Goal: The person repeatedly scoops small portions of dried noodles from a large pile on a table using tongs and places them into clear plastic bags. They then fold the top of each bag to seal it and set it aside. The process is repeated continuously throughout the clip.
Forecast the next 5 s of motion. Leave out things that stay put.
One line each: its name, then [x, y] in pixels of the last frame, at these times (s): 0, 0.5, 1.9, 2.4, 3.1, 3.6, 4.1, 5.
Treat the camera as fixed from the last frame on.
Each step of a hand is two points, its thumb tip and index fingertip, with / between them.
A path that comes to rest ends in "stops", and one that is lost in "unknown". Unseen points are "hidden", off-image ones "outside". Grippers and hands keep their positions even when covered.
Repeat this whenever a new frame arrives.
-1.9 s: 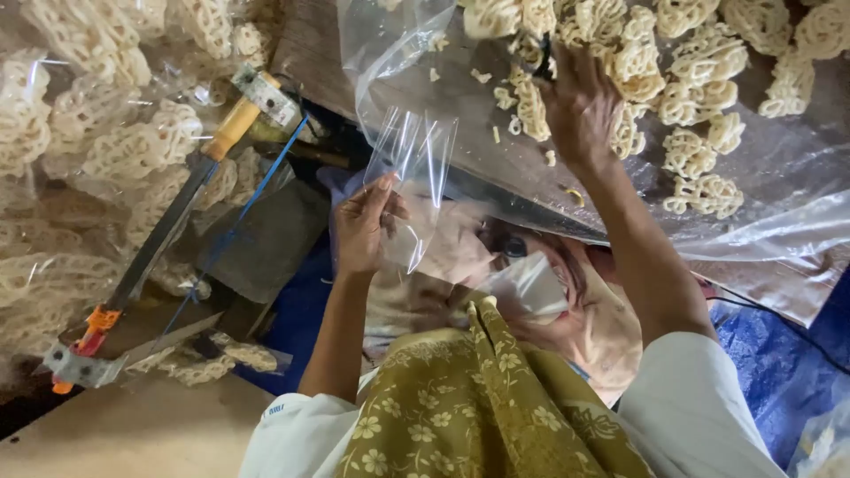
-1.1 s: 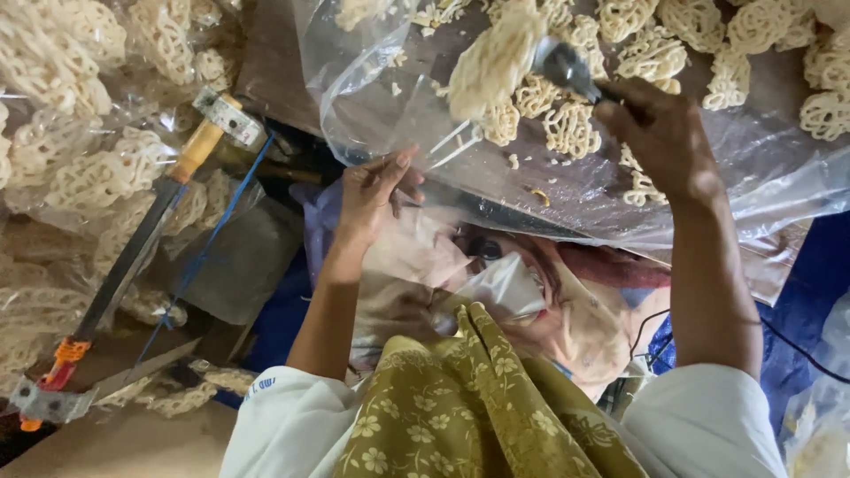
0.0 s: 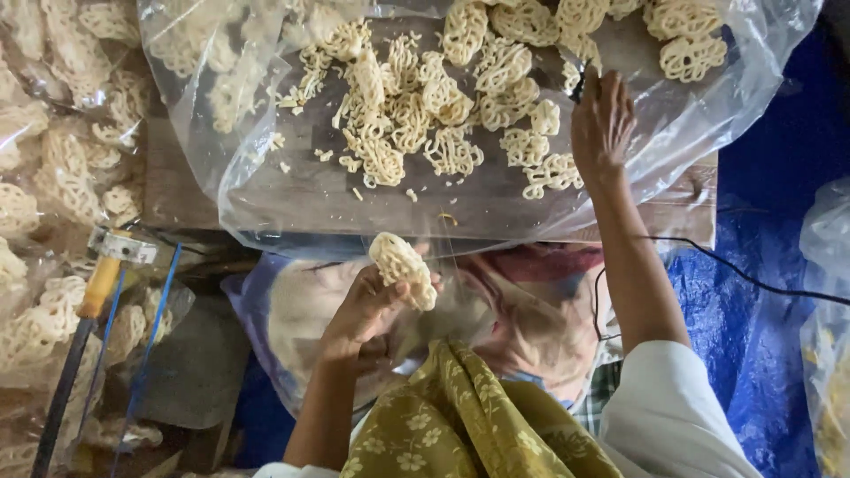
black metal tongs: [579, 80] [576, 54] [433, 196] [482, 140] stops
small clear plastic bag: [418, 259] [388, 250] [382, 203] [375, 212] [370, 242] [299, 285] [178, 342] [118, 393]
dried noodle piece: [402, 270] [386, 265] [367, 222] [372, 237] [383, 265] [310, 303] [195, 355] [143, 396]
dried noodle piece: [526, 21] [522, 23] [357, 205] [374, 200] [362, 223] [294, 274] [184, 335] [118, 384]
left hand: [405, 288]/[425, 244] [400, 280]/[398, 244] [374, 233]/[348, 183] [378, 228]/[360, 189] [354, 240]/[329, 197] [231, 274]/[245, 263] [129, 374]/[117, 345] [74, 434]/[77, 458]
right hand: [589, 91]/[594, 66] [596, 71]/[597, 58] [480, 162]/[457, 160] [497, 176]/[493, 119] [395, 179]/[388, 182] [314, 231]/[322, 237] [201, 295]/[186, 282] [106, 340]/[117, 338]

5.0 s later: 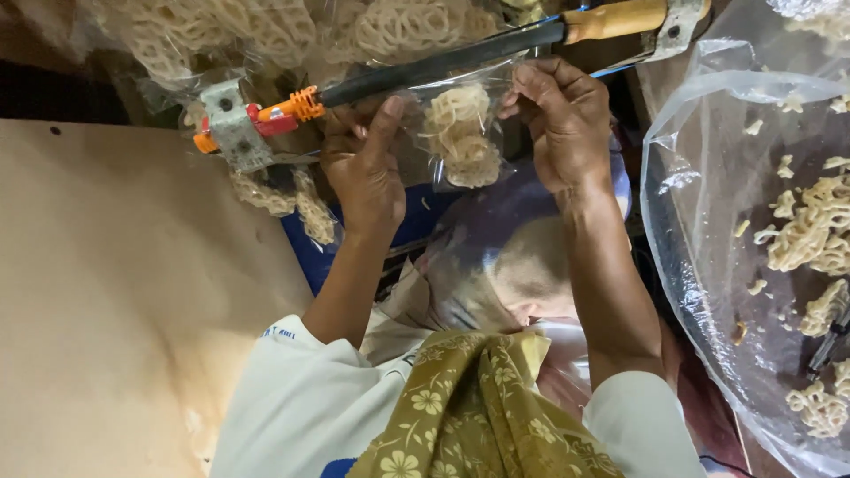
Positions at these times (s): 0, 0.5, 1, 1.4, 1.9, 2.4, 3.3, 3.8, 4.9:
black metal tongs: [830, 341] [830, 341] [830, 341] [830, 341] [830, 341] [830, 341] [830, 341] [830, 341] outside
small clear plastic bag: [460, 126] [459, 125] [474, 133] [567, 186] hidden hidden hidden hidden hidden
small clear plastic bag: hidden hidden hidden hidden hidden hidden [671, 381] [667, 374] [714, 278]
dried noodle piece: [470, 159] [470, 158] [484, 153] [555, 228] hidden hidden hidden hidden hidden
dried noodle piece: [457, 112] [455, 108] [466, 127] [571, 149] hidden hidden hidden hidden hidden
left hand: [394, 105]/[368, 127] [399, 106]/[365, 141] [396, 132]/[363, 155] [400, 151]/[401, 159] [625, 251]/[628, 267] [621, 335]/[622, 325] [692, 385]/[688, 378] [654, 360]/[651, 362] [674, 281]/[698, 276]
right hand: [521, 72]/[517, 78] [518, 69]/[516, 76] [539, 100]/[539, 109] [683, 199]/[693, 180] [782, 323]/[773, 303] [727, 423]/[718, 409] [673, 386]/[681, 383] [687, 380]/[699, 378] [847, 349]/outside

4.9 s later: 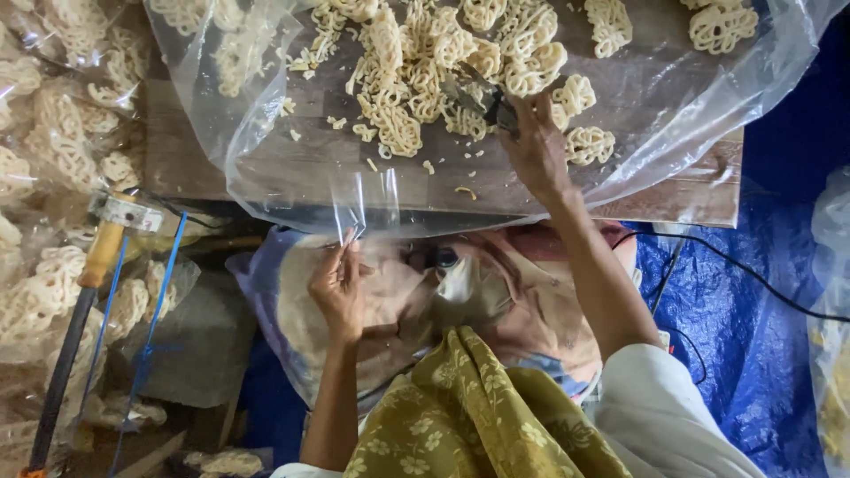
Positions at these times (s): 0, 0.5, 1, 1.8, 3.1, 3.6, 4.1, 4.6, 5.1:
black metal tongs: [487, 102] [641, 26] outside outside [531, 206] [475, 169] [449, 99] [487, 114] [466, 123]
small clear plastic bag: [365, 219] [365, 220] [384, 226] [371, 222] [447, 247] [375, 233] [341, 198] [393, 190] [385, 204]
dried noodle piece: hidden hidden hidden hidden [458, 233] [369, 229] [344, 212] [385, 211] [389, 227]
dried noodle piece: hidden hidden hidden hidden hidden hidden [395, 94] [410, 164] [385, 189]
left hand: [354, 248]/[355, 232] [351, 240]/[359, 237] [366, 234]/[373, 240] [353, 233]/[368, 234] [445, 266]/[443, 241] [367, 258]/[359, 234] [350, 240]/[342, 204] [387, 232]/[372, 184] [389, 232]/[368, 183]
right hand: [502, 127]/[508, 101] [678, 44]/[669, 10] outside outside [562, 202]/[533, 177] [499, 184]/[490, 152] [485, 105]/[476, 90] [537, 106]/[513, 76] [503, 131]/[474, 80]

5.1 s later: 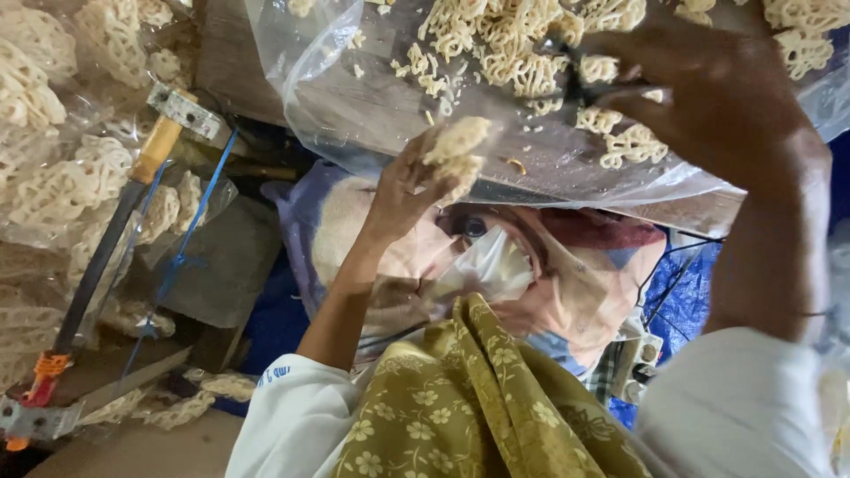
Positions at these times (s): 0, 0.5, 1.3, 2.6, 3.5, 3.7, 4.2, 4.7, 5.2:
black metal tongs: [578, 80] hidden hidden [505, 106] stops
small clear plastic bag: [456, 153] [467, 138] [388, 188] [176, 262] [166, 264] [215, 253] [433, 240] [369, 214] hidden
dried noodle piece: [454, 177] [473, 178] [400, 209] [203, 263] [191, 265] [232, 262] [444, 248] [387, 226] hidden
dried noodle piece: [460, 137] [460, 124] [377, 181] [165, 264] [156, 269] [207, 269] [427, 237] [351, 202] hidden
left hand: [455, 181]/[443, 128] [461, 159]/[427, 96] [319, 168]/[316, 156] [125, 290]/[131, 325] [115, 306]/[119, 331] [186, 274]/[159, 268] [366, 248]/[364, 242] [310, 261]/[321, 233] [477, 234]/[470, 210]
right hand: [604, 97]/[592, 37] [515, 105]/[518, 80] [440, 124]/[437, 120] [162, 205]/[169, 205] [158, 209]/[165, 214] [225, 207]/[232, 213] [464, 213]/[466, 222] [542, 249]/[529, 227] [533, 240]/[524, 230]

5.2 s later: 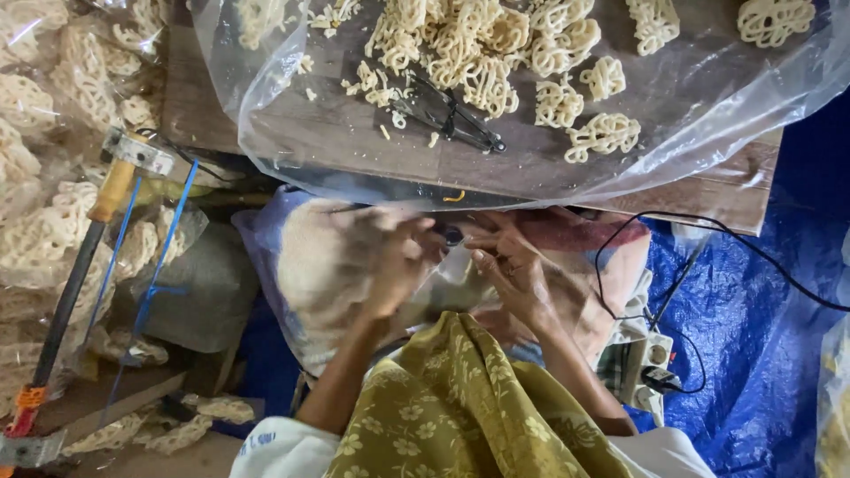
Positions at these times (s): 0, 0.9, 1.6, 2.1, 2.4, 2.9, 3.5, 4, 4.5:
black metal tongs: [449, 116] [449, 116] [449, 116] [449, 116] [436, 110] outside [627, 7] [532, 165] [525, 168]
small clear plastic bag: hidden [468, 246] [473, 249] [393, 222] [363, 207] [353, 214] [358, 205] [357, 200] [357, 195]
dried noodle piece: hidden outside outside outside outside outside outside [489, 124] [481, 129]
left hand: [435, 248]/[427, 224] [449, 249]/[456, 228] [457, 258]/[465, 242] [376, 230]/[377, 214] [337, 221]/[337, 208] [336, 218]/[345, 217] [341, 212]/[346, 220] [342, 213]/[346, 212] [343, 213]/[346, 211]
right hand: [477, 251]/[469, 242] [498, 235]/[489, 227] [498, 237]/[494, 236] [466, 149]/[475, 126] [449, 139]/[454, 103] [609, 12]/[614, 1] [641, 21]/[647, 14] [545, 194]/[549, 171] [541, 194]/[546, 169]

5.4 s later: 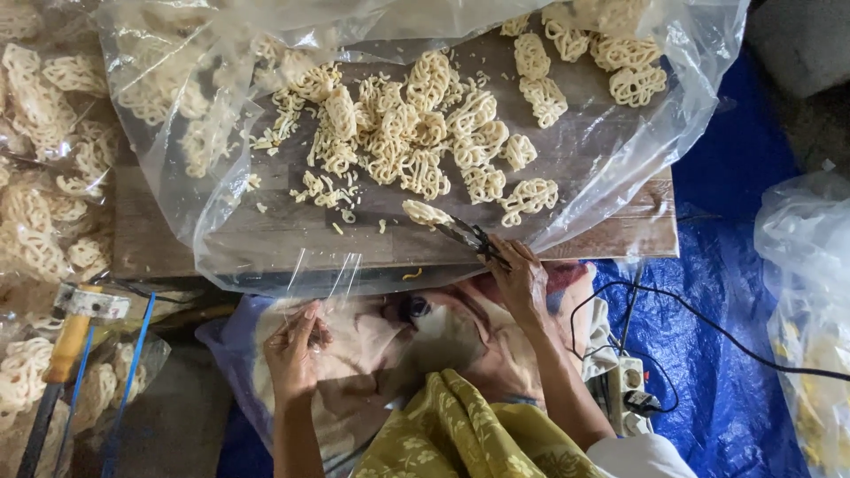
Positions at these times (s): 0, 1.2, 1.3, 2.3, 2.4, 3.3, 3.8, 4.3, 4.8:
black metal tongs: [470, 236] [469, 239] [469, 239] [497, 219] [502, 219] [499, 229] [499, 229] [504, 226] [500, 220]
small clear plastic bag: [323, 289] [326, 287] [325, 286] [342, 273] [342, 275] [354, 282] [358, 283] [356, 276] [357, 273]
dried noodle piece: [426, 212] [423, 216] [422, 215] [434, 196] [440, 196] [438, 210] stops
left hand: [315, 311]/[319, 312] [318, 308]/[322, 309] [318, 307]/[322, 305] [326, 297]/[330, 289] [326, 298]/[330, 291] [338, 298]/[345, 303] [343, 302]/[350, 302] [341, 292]/[351, 290] [340, 289]/[346, 284]
right hand: [484, 256]/[490, 234] [488, 257]/[488, 236] [488, 258]/[488, 236] [510, 236]/[512, 210] [515, 235]/[516, 209] [522, 242]/[515, 220] [522, 242]/[514, 219] [521, 238]/[518, 216] [518, 234]/[517, 212]

